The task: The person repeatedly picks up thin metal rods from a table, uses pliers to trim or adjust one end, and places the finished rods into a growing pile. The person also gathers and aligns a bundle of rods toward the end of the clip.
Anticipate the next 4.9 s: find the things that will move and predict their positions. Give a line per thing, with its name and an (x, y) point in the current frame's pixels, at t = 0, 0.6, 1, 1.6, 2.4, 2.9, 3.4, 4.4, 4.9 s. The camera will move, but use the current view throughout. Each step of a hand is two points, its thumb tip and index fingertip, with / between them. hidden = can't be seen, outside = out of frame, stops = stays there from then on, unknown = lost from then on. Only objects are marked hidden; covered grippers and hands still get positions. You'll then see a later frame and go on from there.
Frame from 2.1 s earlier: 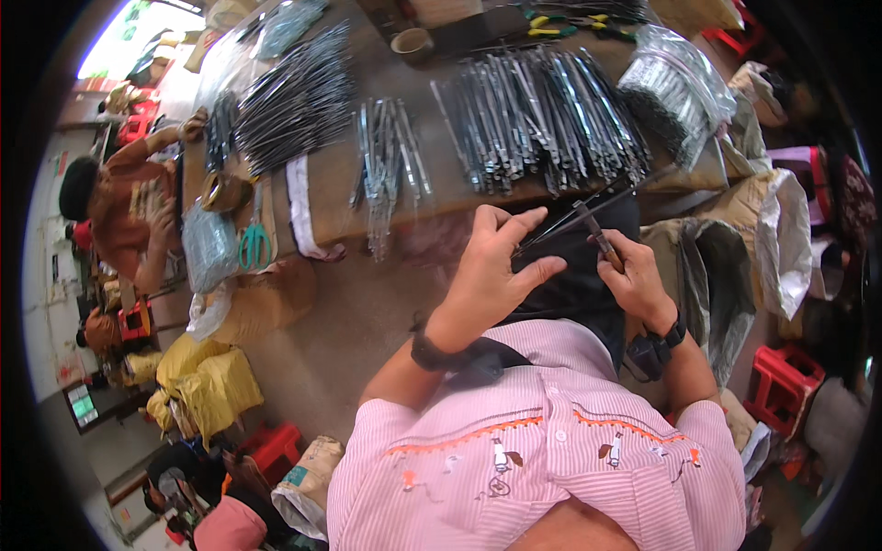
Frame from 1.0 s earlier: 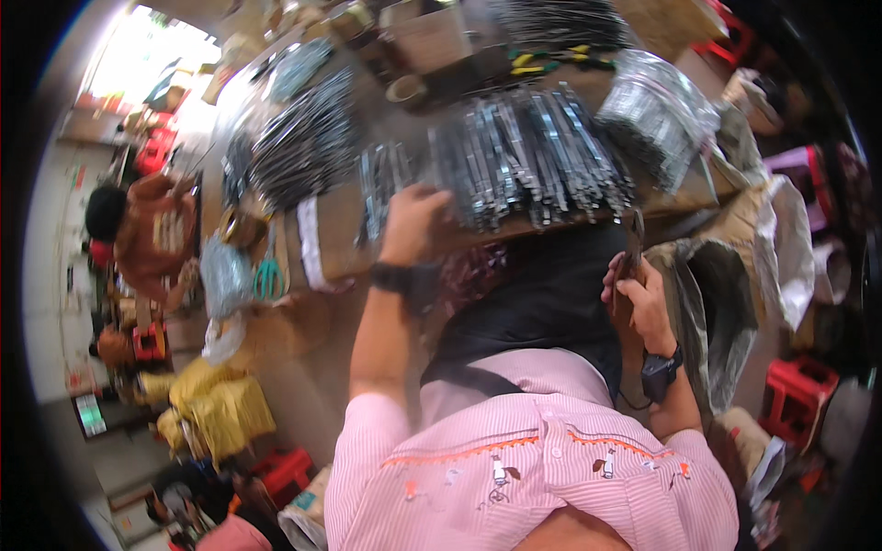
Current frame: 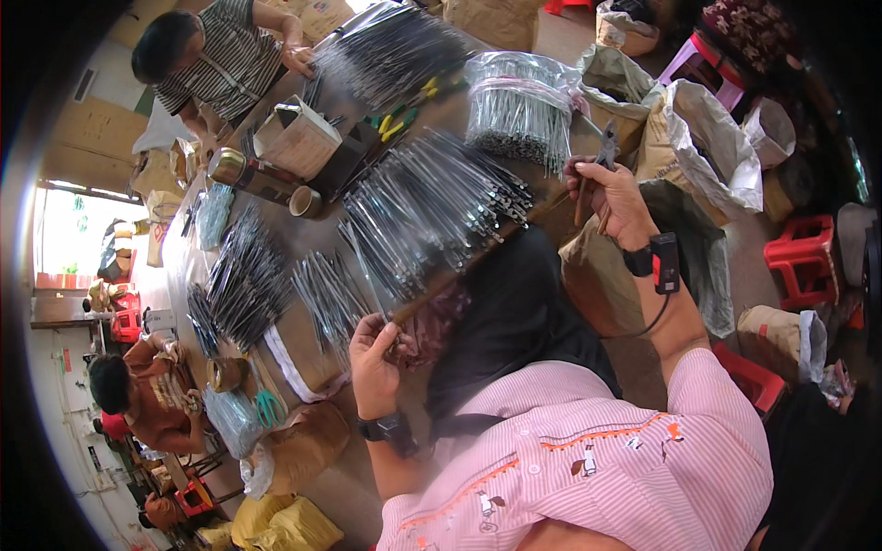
brown-handled pliers: (599, 172) (581, 171) (527, 236) (506, 265) (511, 252) (534, 264) (537, 286) (516, 289) (502, 276)
hinged metal rod: (365, 275) (383, 281) (435, 267) (435, 296) (460, 286) (495, 298) (531, 318) (477, 291) (321, 307)
thin metal wire: hidden (562, 155) (499, 257) (495, 258) (490, 295) (493, 278) (504, 268) (479, 279) hidden
left hand: (390, 325)/(386, 318) (412, 322)/(407, 316) (468, 313)/(463, 300) (472, 310)/(463, 300) (480, 314)/(488, 302) (483, 304)/(479, 299) (489, 306)/(492, 291) (485, 321)/(459, 295) (341, 316)/(335, 315)
right hand: (580, 164)/(570, 160) (567, 154)/(560, 158) (502, 246)/(503, 235) (480, 282)/(480, 266) (491, 269)/(491, 260) (518, 252)/(507, 266) (554, 325)/(523, 299) (535, 309)/(527, 298) (516, 303)/(492, 287)

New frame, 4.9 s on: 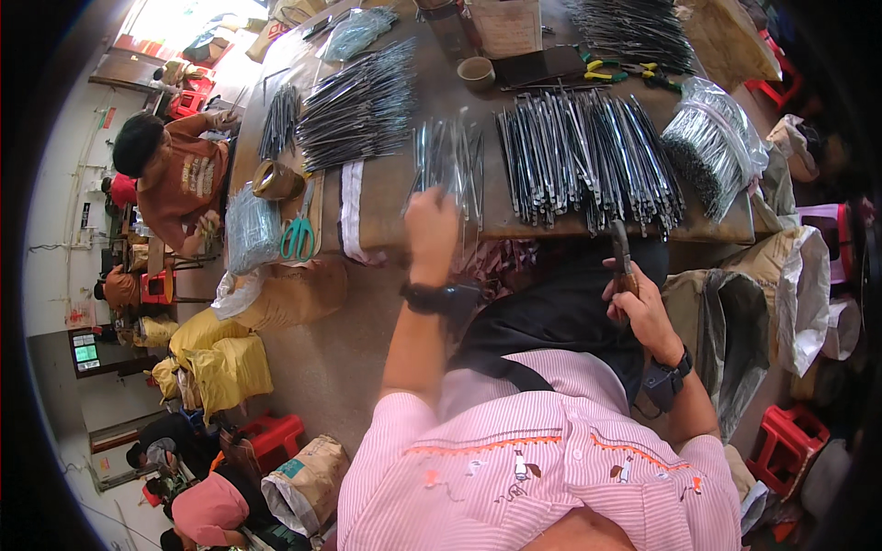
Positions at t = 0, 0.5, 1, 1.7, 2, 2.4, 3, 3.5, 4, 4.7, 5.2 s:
brown-handled pliers: (623, 263) (627, 265) (702, 268) (729, 255) (733, 224) (717, 242) (679, 259) (688, 260) (656, 268) (673, 261) (665, 262)
hinged metal rod: hidden (503, 159) (499, 163) (492, 179) (504, 180) (531, 196) (590, 238) (581, 233) (587, 239) (609, 246) (624, 253)
thin metal wire: hidden hidden hidden (727, 224) (732, 206) (713, 217) (642, 259) (654, 253) (656, 259) (632, 280) (619, 289)
left hand: (450, 195)/(441, 190) (514, 195)/(498, 188) (500, 200)/(502, 192) (488, 229)/(489, 218) (502, 230)/(504, 218) (529, 250)/(534, 237) (598, 275)/(596, 262) (593, 275)/(589, 262) (599, 281)/(598, 267) (603, 310)/(613, 288) (613, 295)/(621, 289)
right hand: (620, 295)/(606, 266) (620, 299)/(605, 269) (704, 265)/(695, 254) (728, 235)/(722, 240) (739, 205)/(730, 204) (713, 221)/(708, 221) (654, 252)/(659, 246) (656, 253)/(660, 248) (624, 268)/(629, 261) (651, 265)/(651, 253) (640, 266)/(643, 259)

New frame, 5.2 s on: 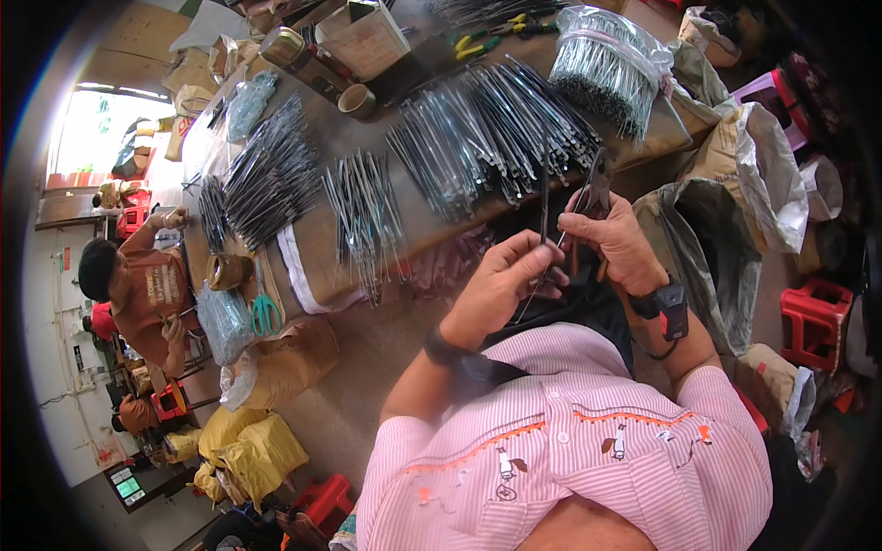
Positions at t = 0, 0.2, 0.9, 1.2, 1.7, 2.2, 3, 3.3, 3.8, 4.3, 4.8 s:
brown-handled pliers: (591, 204) (588, 209) (607, 240) (591, 250) (584, 247) (589, 241) (595, 222) (583, 231) (655, 174) (647, 133) (639, 138)
hinged metal rod: (544, 214) (550, 261) (594, 296) (597, 290) (598, 275) (606, 240) (341, 200) hidden hidden hidden hidden
hinged metal rod: hidden hidden hidden hidden hidden hidden hidden (406, 160) (411, 175) (415, 203) (419, 189)
thin metal wire: (554, 251) (564, 231) (574, 213) (574, 211) (568, 211) (556, 223) hidden hidden hidden hidden hidden
left hand: (548, 259)/(556, 249) (546, 249)/(544, 252) (542, 253)/(550, 235) (540, 250)/(549, 231) (542, 248)/(548, 230) (557, 257)/(537, 220) (381, 215)/(373, 215) (432, 197)/(423, 195) (414, 211)/(417, 199) (417, 236)/(420, 220) (434, 240)/(431, 220)
right hand: (566, 219)/(569, 210) (557, 231)/(560, 220) (613, 271)/(586, 249) (602, 281)/(580, 241) (600, 272)/(581, 242) (603, 265)/(590, 248) (599, 257)/(575, 222) (590, 264)/(566, 233) (659, 181)/(644, 168) (627, 132)/(627, 138) (640, 115)/(633, 115)

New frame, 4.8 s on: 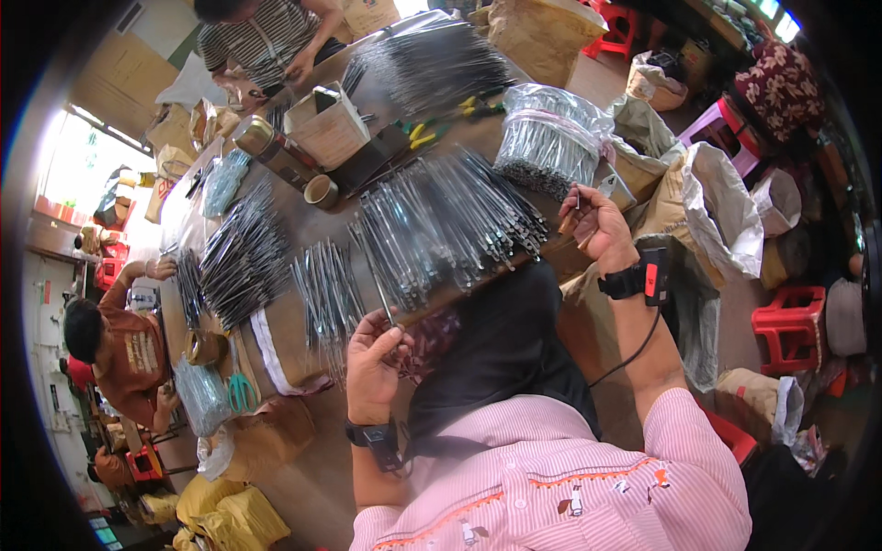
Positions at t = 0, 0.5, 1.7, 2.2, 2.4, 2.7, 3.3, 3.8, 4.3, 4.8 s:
brown-handled pliers: (582, 211) (583, 245) (521, 307) (555, 277) (548, 278) (544, 279) (556, 290) (563, 306) (545, 318) (538, 321)
hinged metal rod: (378, 282) (443, 269) (422, 303) (463, 313) (477, 309) (482, 297) (486, 425) (515, 432) (518, 428) (498, 425)
thin metal wire: (576, 193) (562, 202) (529, 284) (518, 304) (518, 310) (514, 314) (516, 299) (530, 292) (527, 288) (513, 301)
left hand: (393, 329)/(390, 311) (437, 343)/(440, 323) (479, 349)/(471, 338) (497, 360)/(496, 334) (508, 364)/(510, 340) (501, 349)/(509, 338) (499, 329)/(504, 323) (502, 333)/(508, 316) (502, 331)/(507, 318) (474, 357)/(492, 330)
right hand: (581, 188)/(575, 189) (580, 206)/(575, 208) (493, 326)/(498, 319) (526, 288)/(524, 275) (521, 292)/(519, 278) (516, 295)/(517, 283) (531, 296)/(523, 299) (565, 347)/(535, 319) (559, 331)/(546, 316) (550, 336)/(545, 327)

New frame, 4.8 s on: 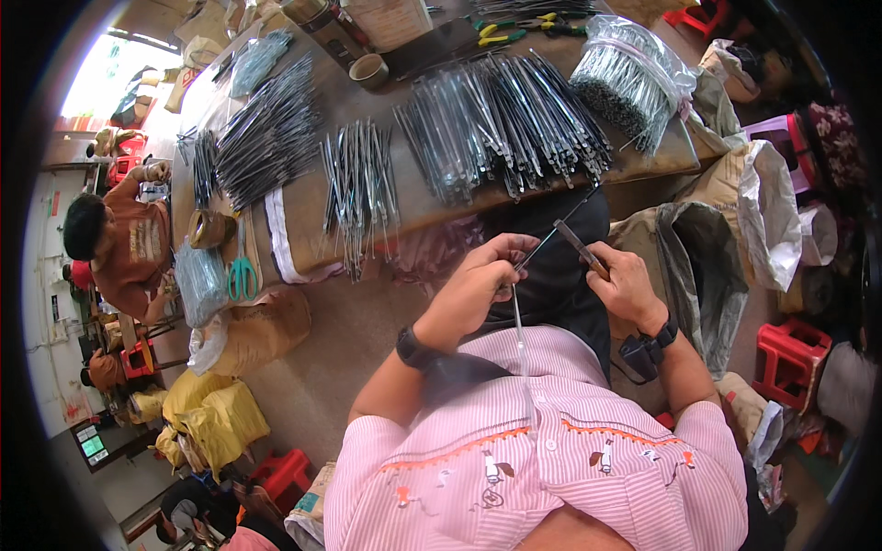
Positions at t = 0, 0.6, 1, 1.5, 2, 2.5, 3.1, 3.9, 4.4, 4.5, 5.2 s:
brown-handled pliers: (583, 251) (566, 239) (577, 237) (563, 245) (653, 198) (617, 180) (600, 199) (582, 221) (618, 197) (600, 202) (585, 212)
hinged metal rod: (522, 351) (465, 207) (354, 179) hidden hidden hidden hidden hidden hidden hidden hidden
hinged metal rod: hidden hidden hidden (412, 141) (407, 143) (393, 158) (447, 182) (507, 211) (493, 213) (519, 203) (522, 249)
thin metal wire: hidden hidden hidden hidden hidden (637, 140) (619, 154) (597, 191) (563, 211) stops
left hand: (514, 269)/(537, 245) (460, 236)/(455, 222) (367, 209)/(361, 201) (422, 173)/(410, 177) (419, 176)/(417, 177) (391, 195)/(396, 186) (446, 225)/(452, 206) (533, 251)/(526, 236) (520, 257)/(519, 236) (532, 267)/(537, 241) (532, 238)/(527, 237)
right hand: (592, 270)/(589, 259) (570, 266)/(560, 246) (579, 265)/(567, 249) (565, 274)/(552, 263) (657, 207)/(641, 187) (624, 143)/(616, 147) (587, 172)/(580, 173) (545, 232)/(550, 222) (586, 189)/(585, 174) (576, 201)/(572, 187) (553, 220)/(553, 210)

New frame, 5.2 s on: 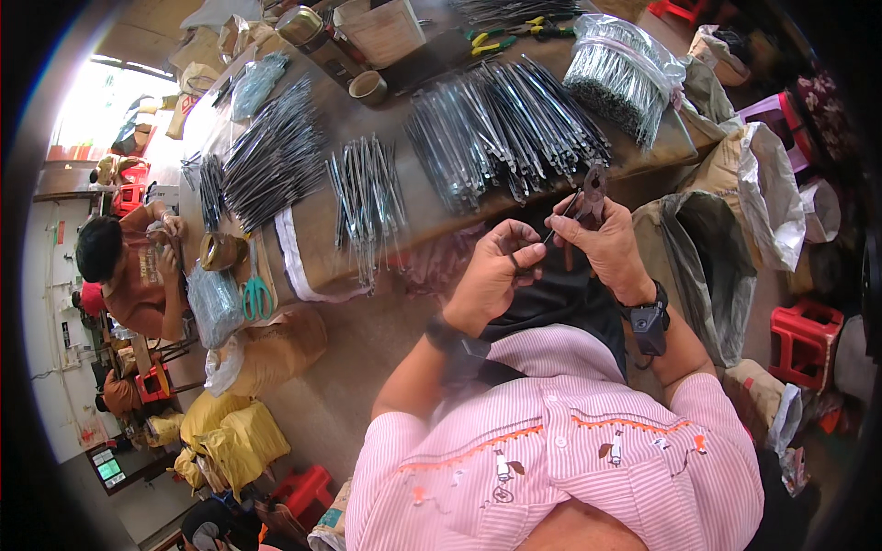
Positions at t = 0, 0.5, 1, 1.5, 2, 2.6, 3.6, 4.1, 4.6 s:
brown-handled pliers: (588, 209) (592, 233) (575, 239) (565, 226) (575, 215) (580, 225) (631, 170) (649, 156) (637, 181)
hinged metal rod: (531, 251) (593, 265) (596, 262) (551, 201) (341, 188) hidden hidden hidden hidden
hinged metal rod: hidden hidden hidden hidden hidden (403, 156) (456, 182) (460, 202) (497, 183)
thin metal wire: (564, 215) (559, 210) (563, 204) (537, 200) hidden hidden hidden hidden hidden
thin metal wire: hidden hidden hidden hidden hidden hidden hidden (648, 127) (626, 156)
left hand: (540, 239)/(535, 239) (532, 241)/(539, 225) (532, 239)/(537, 225) (511, 247)/(504, 220) (356, 209)/(349, 210) (425, 190)/(412, 185) (452, 225)/(456, 217) (464, 243)/(464, 232) (497, 251)/(501, 235)
right hand: (558, 220)/(558, 211) (596, 271)/(571, 245) (594, 263)/(583, 247) (575, 253)/(568, 240) (580, 245)/(560, 228) (585, 255)/(564, 239) (630, 137)/(623, 142) (655, 127)/(645, 127) (623, 166)/(618, 165)

